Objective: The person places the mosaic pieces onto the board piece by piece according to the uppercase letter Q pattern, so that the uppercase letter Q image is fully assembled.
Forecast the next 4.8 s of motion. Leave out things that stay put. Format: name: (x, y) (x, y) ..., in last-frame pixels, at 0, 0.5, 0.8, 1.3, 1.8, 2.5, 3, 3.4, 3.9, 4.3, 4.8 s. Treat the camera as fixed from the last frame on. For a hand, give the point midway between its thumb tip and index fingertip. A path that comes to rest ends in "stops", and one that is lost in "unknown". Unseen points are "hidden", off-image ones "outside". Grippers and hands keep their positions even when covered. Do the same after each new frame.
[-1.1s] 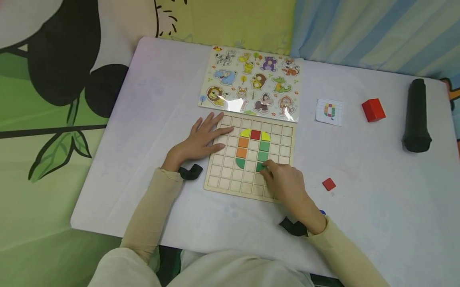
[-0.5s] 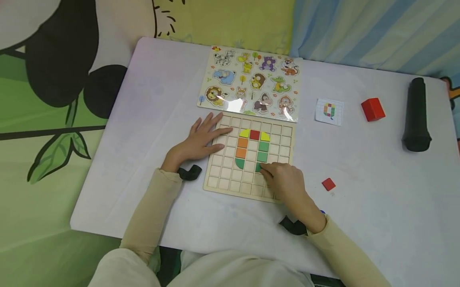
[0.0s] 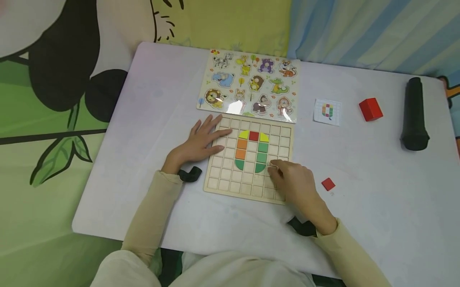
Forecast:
red square mosaic piece: (328, 184) (328, 184) (328, 184) (330, 183) (319, 177) (275, 171) (253, 167) stops
right hand: (269, 167) (304, 168) (324, 180) (330, 190) (320, 184) (277, 175) (254, 170) (249, 169) (248, 169) (259, 169) (283, 176)

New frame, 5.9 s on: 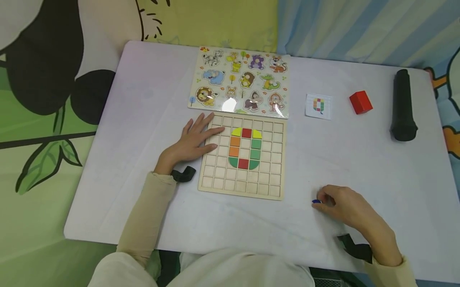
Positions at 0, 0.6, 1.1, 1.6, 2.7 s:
blue semicircle mosaic piece: (316, 202) (319, 192) (309, 186) (286, 181) hidden
right hand: (317, 207) (318, 198) (309, 192) (286, 186) unknown

